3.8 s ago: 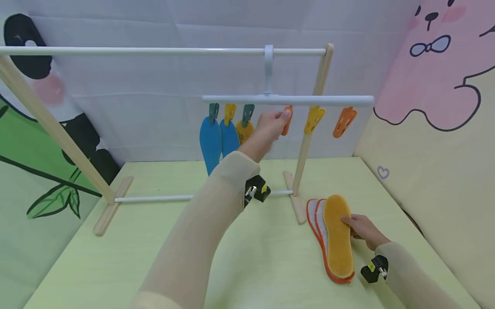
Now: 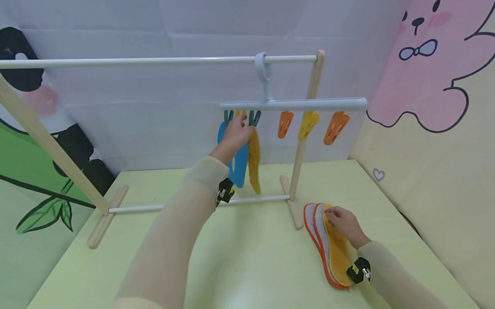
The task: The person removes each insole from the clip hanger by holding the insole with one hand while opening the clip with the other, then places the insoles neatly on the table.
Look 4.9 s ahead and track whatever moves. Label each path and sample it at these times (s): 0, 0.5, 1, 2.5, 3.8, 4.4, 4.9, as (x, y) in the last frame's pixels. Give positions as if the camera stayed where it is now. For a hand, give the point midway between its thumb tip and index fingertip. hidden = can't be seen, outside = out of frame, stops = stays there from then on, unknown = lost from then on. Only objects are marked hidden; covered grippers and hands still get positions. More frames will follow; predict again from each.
yellow fuzzy insole: (254, 160) (254, 160) (254, 160) (254, 160) (262, 181) stops
left hand: (244, 120) (250, 118) (245, 121) (253, 130) (254, 129) stops
right hand: (318, 213) (313, 213) (306, 212) (284, 192) (266, 166) stops

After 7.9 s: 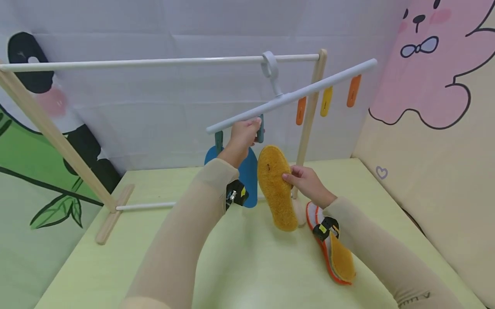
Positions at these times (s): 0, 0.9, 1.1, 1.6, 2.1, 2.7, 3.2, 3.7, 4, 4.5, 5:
yellow fuzzy insole: (277, 187) (276, 187) (278, 188) (284, 190) (290, 192) (295, 195) (303, 198) (309, 201) (311, 204) (316, 209) (324, 209)
right hand: (276, 177) (274, 176) (276, 177) (282, 178) (288, 180) (293, 181) (302, 183) (307, 186) (310, 190) (317, 195) (325, 193)

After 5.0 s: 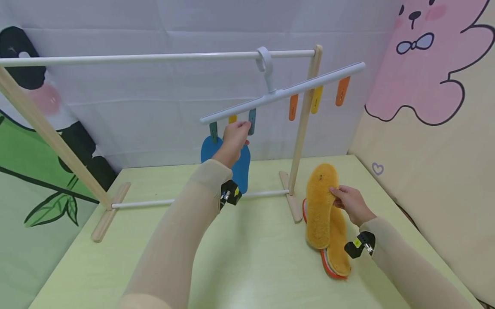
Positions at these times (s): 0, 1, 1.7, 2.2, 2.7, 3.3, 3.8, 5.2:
yellow fuzzy insole: (320, 206) (336, 211) (343, 216) (350, 223) (351, 225) (355, 233) (354, 234) (348, 237)
right hand: (321, 190) (336, 193) (341, 196) (348, 204) (351, 206) (352, 213) (348, 215) (346, 218)

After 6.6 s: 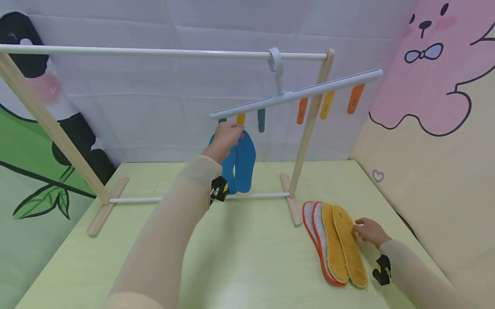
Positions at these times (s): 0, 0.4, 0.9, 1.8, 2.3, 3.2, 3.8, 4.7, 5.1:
blue insole: (244, 161) (244, 161) (244, 161) (244, 161) (244, 161) (244, 161) (244, 161) (261, 185) (259, 186)
right hand: (347, 226) (337, 216) (331, 212) (326, 212) (315, 208) (294, 194) (271, 179) (260, 169) (258, 168)

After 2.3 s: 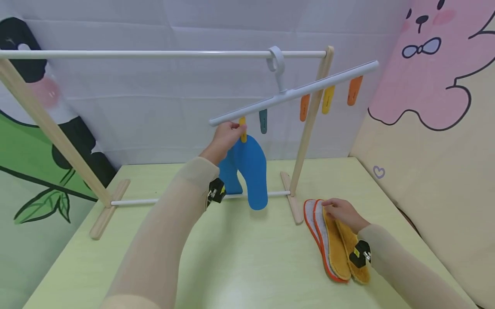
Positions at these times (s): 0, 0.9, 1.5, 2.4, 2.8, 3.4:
blue insole: (253, 172) (253, 172) (253, 172) (259, 184) stops
right hand: (315, 206) (295, 192) (270, 178) (259, 168) stops

